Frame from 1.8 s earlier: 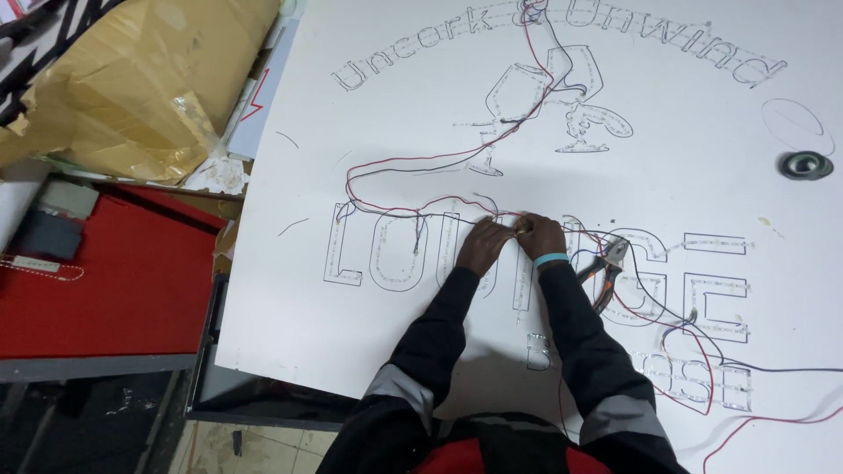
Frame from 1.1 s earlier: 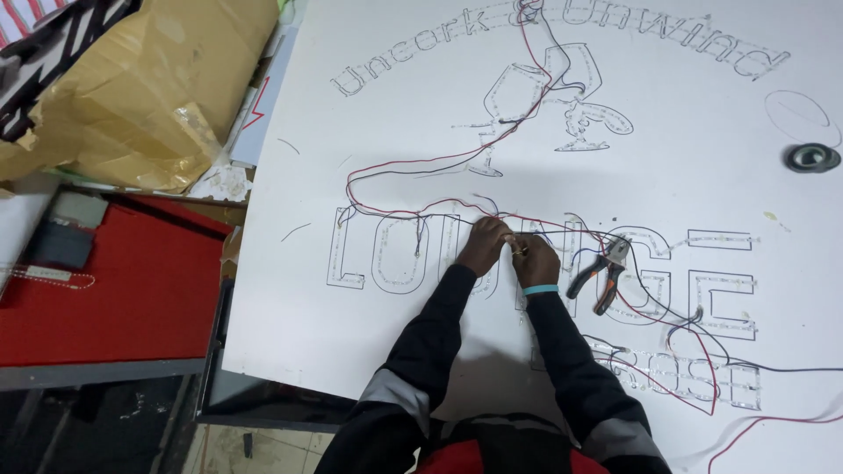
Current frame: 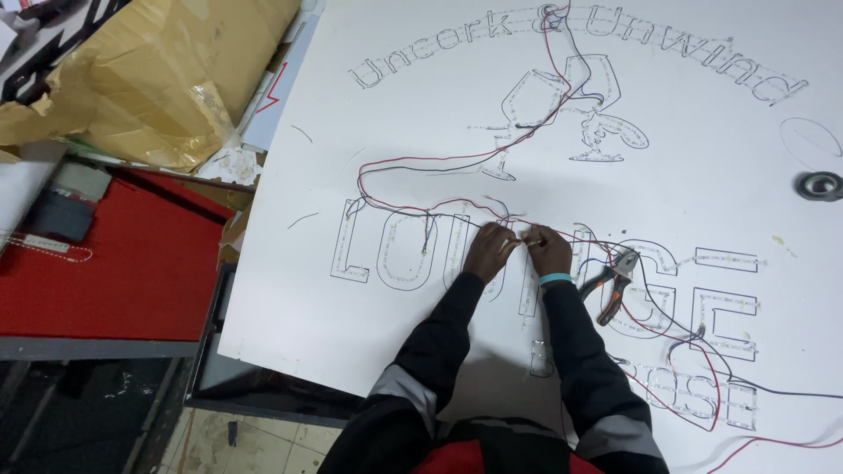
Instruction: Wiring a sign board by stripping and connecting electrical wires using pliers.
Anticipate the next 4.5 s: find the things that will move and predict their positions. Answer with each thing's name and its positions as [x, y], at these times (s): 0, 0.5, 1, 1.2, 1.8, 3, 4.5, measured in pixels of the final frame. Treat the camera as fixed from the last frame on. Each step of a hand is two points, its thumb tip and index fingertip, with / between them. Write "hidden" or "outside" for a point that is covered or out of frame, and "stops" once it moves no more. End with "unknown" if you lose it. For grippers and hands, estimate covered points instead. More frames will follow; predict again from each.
small yellowish tape roll: [533, 241] [543, 249] [526, 263] [524, 267] [527, 249] [523, 259] [526, 245]
right hand: [526, 231]/[531, 236] [543, 234]/[546, 235] [515, 250]/[521, 248] [515, 252]/[519, 255] [525, 241]/[526, 241] [514, 246]/[518, 248] [520, 237]/[523, 238]

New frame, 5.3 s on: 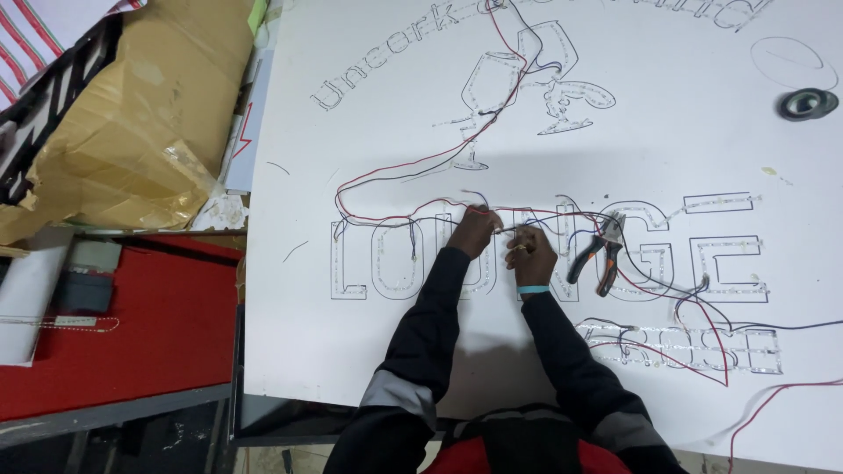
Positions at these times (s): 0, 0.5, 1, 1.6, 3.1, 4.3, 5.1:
small yellowish tape roll: [520, 246] [511, 250] [513, 250] [509, 247] [523, 264] [517, 246] [521, 232]
left hand: [499, 224]/[504, 227] [492, 230]/[500, 225] [496, 233]/[502, 229] [495, 229]/[500, 233] [503, 243]/[502, 225] stops
right hand: [519, 235]/[517, 227] [502, 242]/[500, 234] [505, 242]/[503, 235] [497, 240]/[499, 240] [519, 263]/[518, 263] [507, 241]/[515, 244] [503, 231]/[508, 231]

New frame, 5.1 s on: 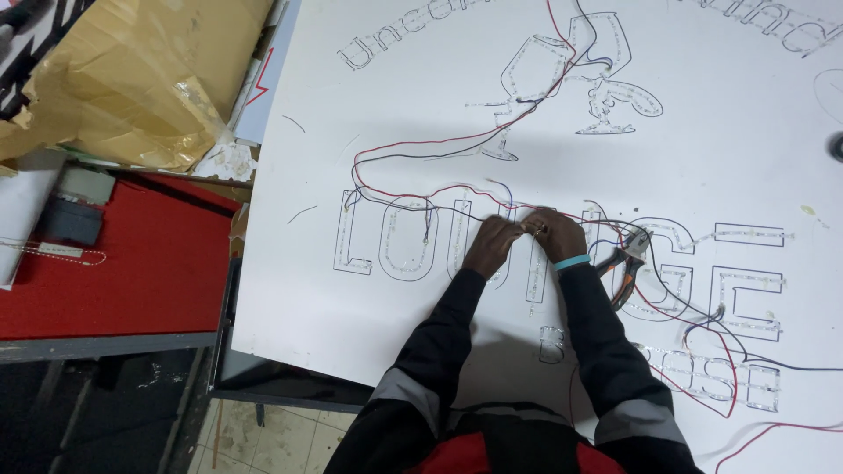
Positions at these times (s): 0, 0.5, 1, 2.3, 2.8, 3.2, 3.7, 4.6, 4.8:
small yellowish tape roll: [540, 228] [539, 228] [532, 249] [531, 244] [526, 244] stops
right hand: [522, 224]/[526, 224] [530, 228]/[529, 218] [520, 239]/[529, 231] [521, 235]/[522, 232] [531, 241]/[524, 229] [526, 238]/[522, 234] [518, 235]/[521, 230] [522, 236]/[522, 238] [517, 241]/[518, 240]

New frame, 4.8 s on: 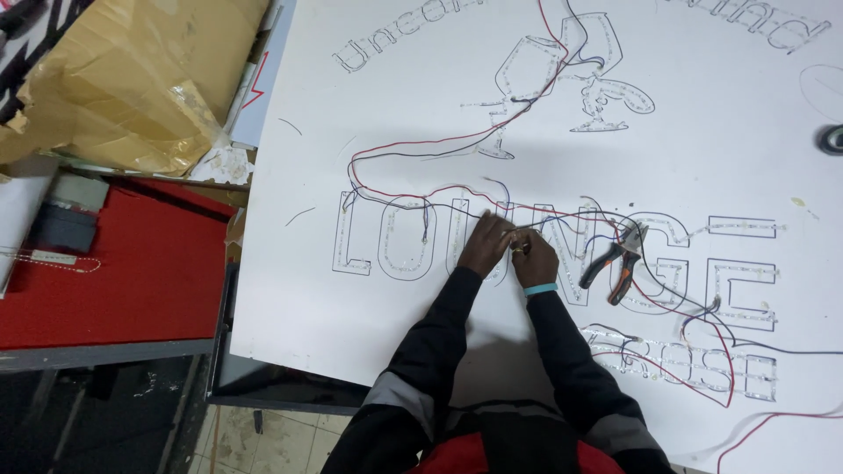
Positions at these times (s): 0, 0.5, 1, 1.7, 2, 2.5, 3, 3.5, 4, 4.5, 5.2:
small yellowish tape roll: [520, 245] [523, 236] [528, 235] [529, 249] [526, 248] [527, 236] [530, 251] [526, 239] [528, 258] [536, 257] [527, 256]
left hand: [516, 231]/[514, 228] [511, 236]/[509, 236] [514, 237]/[514, 233] [514, 233]/[516, 224] [512, 229]/[515, 220] [514, 235]/[515, 222] [512, 230]/[513, 223] [514, 232]/[513, 220] [514, 226]/[514, 221] [518, 239]/[523, 238] [519, 249]/[518, 249]
right hand: [515, 241]/[517, 241] [518, 224]/[518, 224] [520, 228]/[522, 228] [522, 238]/[524, 239] [525, 236]/[524, 231] [525, 233]/[522, 232] [536, 238]/[537, 237] [526, 232]/[522, 230] [529, 241]/[525, 241] [535, 244]/[530, 235] [519, 254]/[521, 248]

